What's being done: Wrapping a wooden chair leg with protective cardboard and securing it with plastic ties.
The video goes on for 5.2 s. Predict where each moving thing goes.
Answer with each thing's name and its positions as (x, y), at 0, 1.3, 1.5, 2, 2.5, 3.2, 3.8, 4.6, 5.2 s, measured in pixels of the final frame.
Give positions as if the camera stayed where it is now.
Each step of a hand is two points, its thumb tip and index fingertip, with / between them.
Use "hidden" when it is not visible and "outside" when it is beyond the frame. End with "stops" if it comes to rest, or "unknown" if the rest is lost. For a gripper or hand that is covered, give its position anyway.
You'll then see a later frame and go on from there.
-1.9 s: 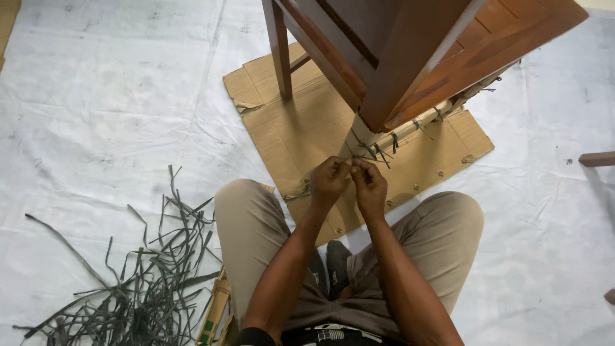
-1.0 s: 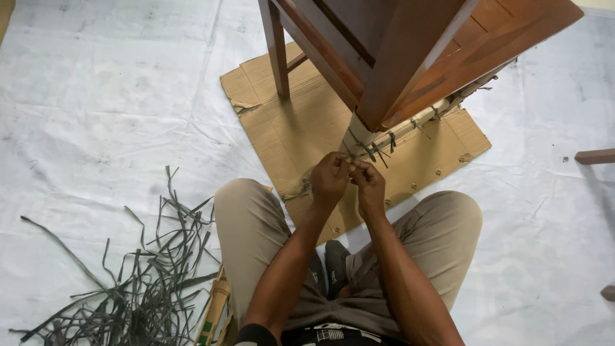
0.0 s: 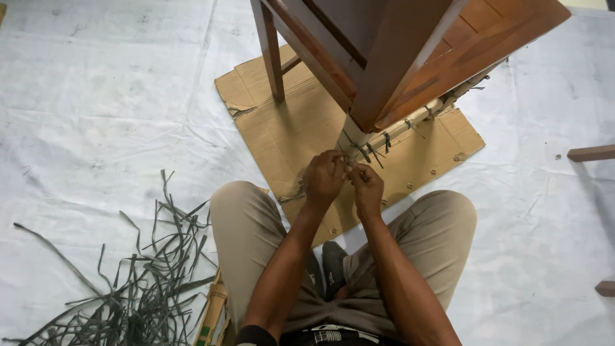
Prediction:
dark plastic tie: hidden hidden hidden hidden (212, 208) (212, 208) (214, 197) (329, 213) (327, 201)
folded cardboard strip: (264, 191) (264, 191) (264, 191) (264, 191) (241, 217) (269, 234) (280, 227) stops
left hand: (339, 160)/(340, 156) (341, 156)/(345, 149) (337, 159)/(342, 152) (321, 176)/(323, 171) (279, 205)/(275, 199) (276, 243)/(268, 233) (253, 196)/(251, 190) (329, 235)/(331, 233) (316, 194)/(318, 195)
right hand: (349, 169)/(350, 164) (343, 173)/(343, 173) (343, 173)/(344, 173) (336, 178)/(342, 176) (303, 206)/(306, 202) (292, 216)/(294, 212) (301, 211)/(303, 208) (332, 184)/(333, 189) (324, 198)/(330, 204)

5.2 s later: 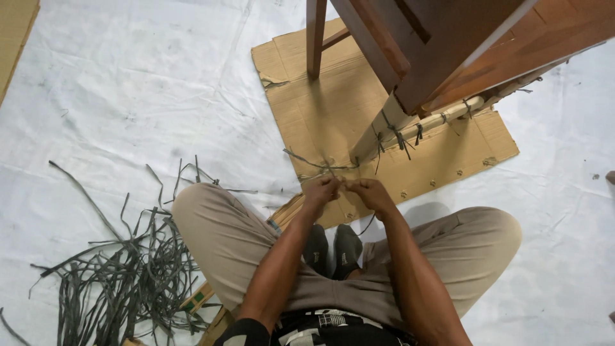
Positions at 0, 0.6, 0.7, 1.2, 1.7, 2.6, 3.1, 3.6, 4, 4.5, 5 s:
dark plastic tie: (354, 188) (416, 167) (410, 159) (403, 158) (401, 154) (377, 160) (378, 153) (380, 153) (377, 160) stops
left hand: (338, 181)/(339, 183) (353, 136)/(351, 129) (361, 126)/(360, 113) (368, 128)/(370, 126) (358, 134)/(363, 127) (362, 163)/(359, 162) (378, 160)/(374, 157) (374, 163)/(373, 157) (372, 168)/(371, 165) (369, 170)/(367, 169) (364, 169)/(363, 167)
right hand: (348, 186)/(352, 193) (441, 142)/(437, 148) (422, 128)/(420, 134) (388, 128)/(388, 134) (395, 140)/(392, 148) (381, 163)/(384, 160) (376, 161)/(374, 161) (377, 172)/(375, 167) (375, 177)/(373, 176) (366, 183)/(361, 181) (377, 172)/(377, 167)

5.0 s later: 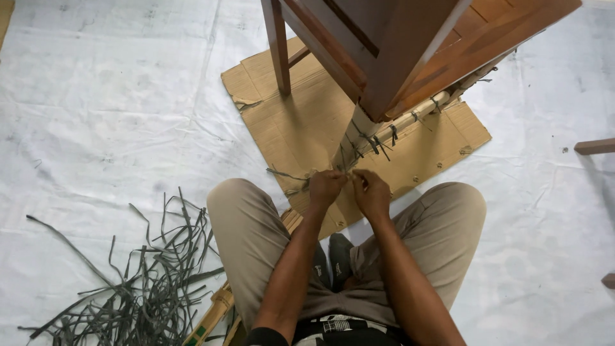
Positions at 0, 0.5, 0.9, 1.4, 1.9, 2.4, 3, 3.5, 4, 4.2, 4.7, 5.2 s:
left hand: (344, 178)/(343, 176) (341, 180)/(347, 177) (337, 181)/(345, 176) (334, 166)/(334, 164) (337, 159)/(338, 168) (341, 175)/(342, 169) (332, 170)/(329, 174) (328, 164)/(325, 169) (332, 168)/(331, 171) (339, 174)/(333, 179) (340, 169)/(344, 168) (344, 164)/(342, 169)
right hand: (355, 179)/(355, 174) (351, 167)/(352, 168) (350, 171)/(349, 167) (347, 172)/(347, 170) (347, 173)/(348, 170) (348, 175)/(345, 171) (358, 171)/(358, 169) (366, 165)/(367, 167) (359, 169)/(357, 166) (353, 172)/(351, 166) (348, 169)/(348, 165) (347, 170)/(348, 168)

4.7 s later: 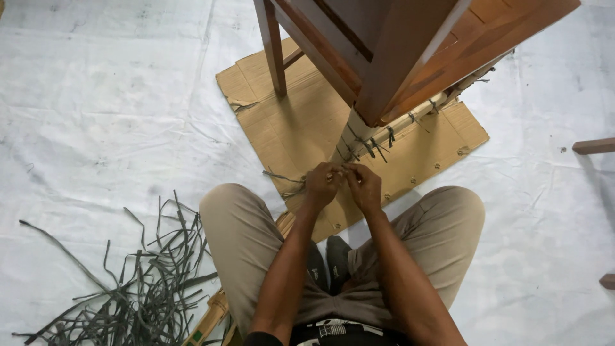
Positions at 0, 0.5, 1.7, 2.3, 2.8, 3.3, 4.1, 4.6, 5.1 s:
dark plastic tie: (291, 180) (291, 180) (291, 180) (291, 180) (291, 180) (291, 180) (291, 180) (293, 178) (305, 174)
left hand: (339, 171)/(342, 170) (342, 165)/(341, 171) (343, 167)/(337, 175) (343, 166)/(341, 168) (337, 158)/(338, 158) (345, 161)/(345, 158) (310, 156)/(310, 151) (293, 184)/(296, 179) (311, 188)/(313, 181)
right hand: (346, 171)/(347, 167) (346, 172)/(347, 169) (346, 174)/(345, 171) (347, 173)/(344, 170) (346, 175)/(349, 175) (345, 175)/(347, 179) (340, 188)/(343, 187) (322, 198)/(316, 185) (321, 194)/(319, 189)

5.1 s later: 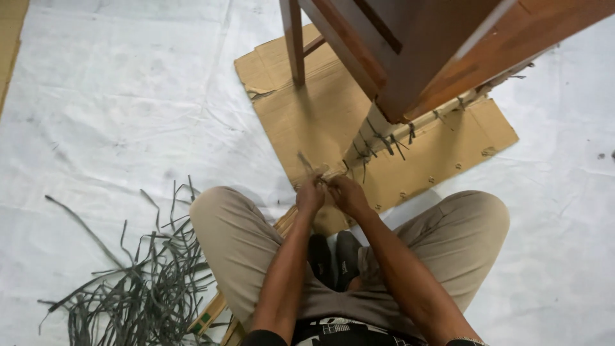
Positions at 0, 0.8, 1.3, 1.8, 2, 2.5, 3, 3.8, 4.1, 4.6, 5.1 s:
dark plastic tie: (318, 177) (327, 179) (334, 151) (310, 132) (298, 120) (301, 130) (308, 163) (310, 184) (302, 179) (295, 179) (290, 173)
left hand: (320, 183)/(323, 176) (335, 188)/(338, 186) (329, 165)/(332, 159) (336, 137)/(339, 142) (335, 135)/(344, 140) (329, 151)/(330, 157) (327, 172)/(326, 173) (337, 185)/(337, 183) (336, 188)/(335, 187) (331, 187)/(334, 187) (335, 183)/(336, 180)
right hand: (330, 190)/(329, 185) (342, 189)/(349, 181) (381, 184)/(379, 187) (360, 162)/(361, 160) (357, 162)/(361, 159) (364, 168)/(364, 168) (346, 181)/(349, 180) (335, 198)/(333, 201) (343, 184)/(346, 184) stops

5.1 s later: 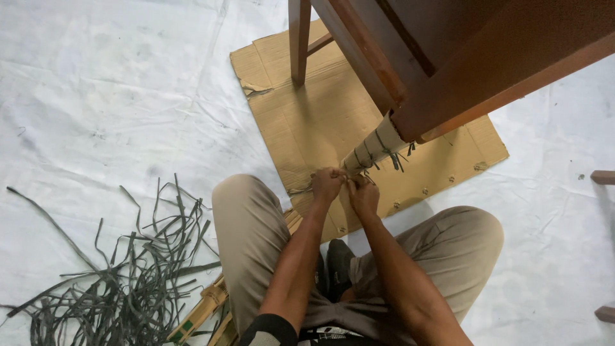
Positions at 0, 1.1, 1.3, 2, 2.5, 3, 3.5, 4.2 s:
dark plastic tie: (347, 177) (348, 176) (349, 176) (360, 170) (361, 168) (361, 168) (370, 173) (361, 175)
left hand: (344, 178)/(345, 176) (347, 181)/(348, 172) (345, 183)/(347, 177) (340, 166)/(338, 167) (339, 166)/(338, 166) (335, 164)/(333, 155) (358, 174)/(354, 160) (356, 173)/(352, 158)
right hand: (349, 180)/(352, 180) (353, 179)/(352, 176) (351, 179)/(352, 177) (366, 175)/(368, 176) (374, 168)/(374, 172) (390, 174)/(389, 175) (398, 174)/(398, 171) (364, 180)/(364, 177)

